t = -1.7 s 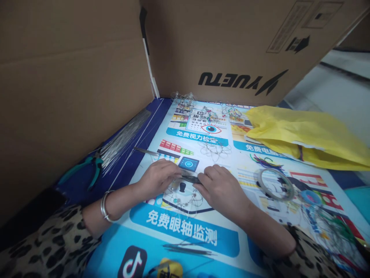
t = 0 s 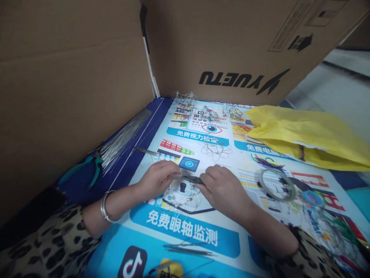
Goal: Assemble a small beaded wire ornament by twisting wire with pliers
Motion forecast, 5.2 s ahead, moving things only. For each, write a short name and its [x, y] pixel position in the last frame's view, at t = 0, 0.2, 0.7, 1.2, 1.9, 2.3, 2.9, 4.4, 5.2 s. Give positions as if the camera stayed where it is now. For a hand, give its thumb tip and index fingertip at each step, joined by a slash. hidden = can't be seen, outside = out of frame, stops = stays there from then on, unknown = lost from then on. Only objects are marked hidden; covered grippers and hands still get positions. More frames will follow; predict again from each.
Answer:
yellow-handled needle-nose pliers: [197, 181] [198, 180] [197, 181] [201, 197] [209, 196] [209, 198] [205, 195] [201, 191] [212, 189]
beaded wire ornament: [182, 195] [183, 194] [183, 193] [184, 193] [184, 197] [183, 200] [181, 201] [186, 199] [187, 200]
left hand: [179, 174]/[181, 175] [179, 174]/[182, 173] [179, 175]/[183, 176] [179, 174]/[179, 177] [178, 177]/[183, 177] [179, 181]/[184, 182] [178, 186]/[181, 191] [182, 187]/[182, 190] [179, 188]/[180, 187]
right hand: [198, 184]/[203, 184] [199, 184]/[204, 185] [198, 185]/[204, 185] [198, 201]/[202, 198] [209, 201]/[215, 202] [208, 202]/[212, 202] [204, 199]/[209, 199] [201, 193]/[206, 194] [213, 191]/[218, 193]

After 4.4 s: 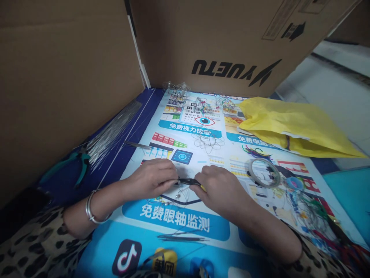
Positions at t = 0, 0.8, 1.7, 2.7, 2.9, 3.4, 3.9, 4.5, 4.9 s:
yellow-handled needle-nose pliers: [194, 182] [204, 180] [198, 185] [196, 188] stops
beaded wire ornament: [179, 192] [181, 192] [177, 197] [174, 203] [171, 205] stops
left hand: [175, 179]/[175, 182] [172, 181]/[173, 180] [175, 182]/[181, 181] [176, 184]/[176, 187] [175, 183]/[173, 189] [176, 184]/[175, 188] [175, 184]/[177, 187] [178, 186]/[179, 190] [174, 184]/[177, 190]
right hand: [194, 184]/[198, 185] [205, 182]/[211, 184] [198, 188]/[203, 189] [197, 191]/[202, 192] [197, 190]/[203, 191] [199, 191]/[204, 190] stops

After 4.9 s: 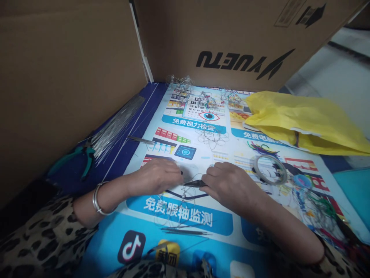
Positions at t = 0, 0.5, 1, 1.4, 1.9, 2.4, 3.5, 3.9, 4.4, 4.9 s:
yellow-handled needle-nose pliers: [199, 184] [199, 183] [199, 183] [199, 184] [199, 185] [201, 184] [195, 179] stops
beaded wire ornament: [173, 202] [173, 201] [173, 202] [173, 202] [173, 202] [173, 202] [175, 197] [174, 196] [174, 196] [175, 193]
left hand: [177, 179]/[180, 185] [180, 180]/[181, 181] [179, 179]/[179, 182] [180, 181]/[180, 184] [177, 177]/[180, 186] [180, 184]/[179, 182] [175, 175]/[177, 178] [175, 175]/[177, 178] [174, 176]/[176, 178] [175, 171]/[175, 174]
right hand: [203, 188]/[208, 187] [202, 185]/[209, 187] [200, 186]/[209, 187] [201, 186]/[208, 187] [201, 186]/[209, 188] [203, 187]/[210, 187] [195, 184]/[201, 182] [194, 183]/[199, 182] [194, 183]/[199, 183] [195, 181]/[200, 180]

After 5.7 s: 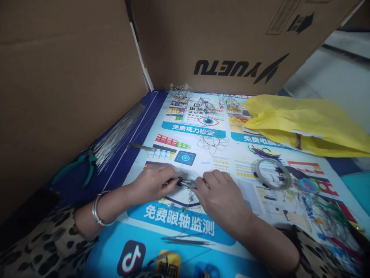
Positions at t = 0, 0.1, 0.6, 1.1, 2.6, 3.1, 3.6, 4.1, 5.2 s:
yellow-handled needle-nose pliers: [193, 185] [193, 185] [194, 183] [194, 183] [198, 178] [194, 182] [210, 177] [202, 175] [200, 177]
beaded wire ornament: [181, 195] [181, 196] [180, 195] [181, 195] [184, 191] [183, 192] [182, 189] stops
right hand: [196, 189]/[200, 189] [197, 189]/[200, 189] [195, 187]/[200, 187] [197, 186]/[200, 186] [200, 181]/[205, 183] [195, 187]/[201, 188] [211, 180]/[215, 179] [205, 179]/[209, 180] [211, 179]/[209, 180]

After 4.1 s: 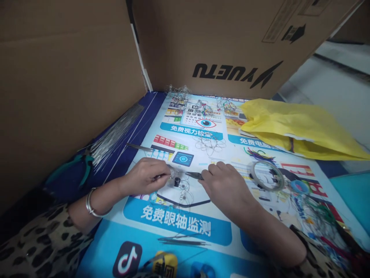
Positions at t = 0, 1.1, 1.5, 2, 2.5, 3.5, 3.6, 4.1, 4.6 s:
yellow-handled needle-nose pliers: [199, 176] [197, 178] [198, 176] [204, 171] [204, 172] [201, 175] [201, 175] [201, 178] [206, 182]
right hand: [202, 180]/[206, 181] [208, 180]/[206, 181] [210, 179]/[206, 178] [214, 172]/[211, 172] [214, 173]/[210, 172] [212, 178]/[208, 176] [211, 178]/[208, 176] [208, 180]/[208, 179] [214, 184]/[213, 183]

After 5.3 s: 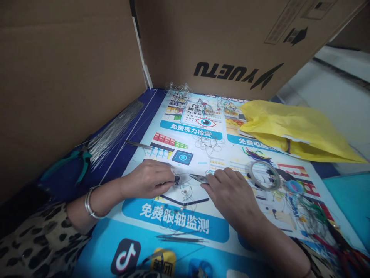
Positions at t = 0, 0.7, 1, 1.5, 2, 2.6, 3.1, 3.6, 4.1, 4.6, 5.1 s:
yellow-handled needle-nose pliers: [204, 180] [207, 175] [209, 178] [208, 183] [211, 177] [209, 173] [203, 180] [203, 182] [197, 185] [193, 184] [191, 185]
left hand: [171, 182]/[172, 183] [173, 187]/[173, 181] [175, 165]/[175, 167] [188, 169]/[186, 168] [185, 161]/[184, 162] [183, 156]/[183, 159] [181, 170]/[182, 173] [166, 194]/[170, 184] [170, 185]/[173, 186] [172, 181]/[173, 186] [172, 180]/[173, 186]
right hand: [204, 184]/[210, 184] [208, 179]/[213, 180] [210, 181]/[216, 183] [209, 187]/[213, 187] [211, 182]/[217, 182] [204, 176]/[204, 178] [198, 184]/[203, 194] [199, 186]/[201, 183] [196, 189]/[199, 187] [193, 189]/[197, 187] [196, 189]/[196, 185]

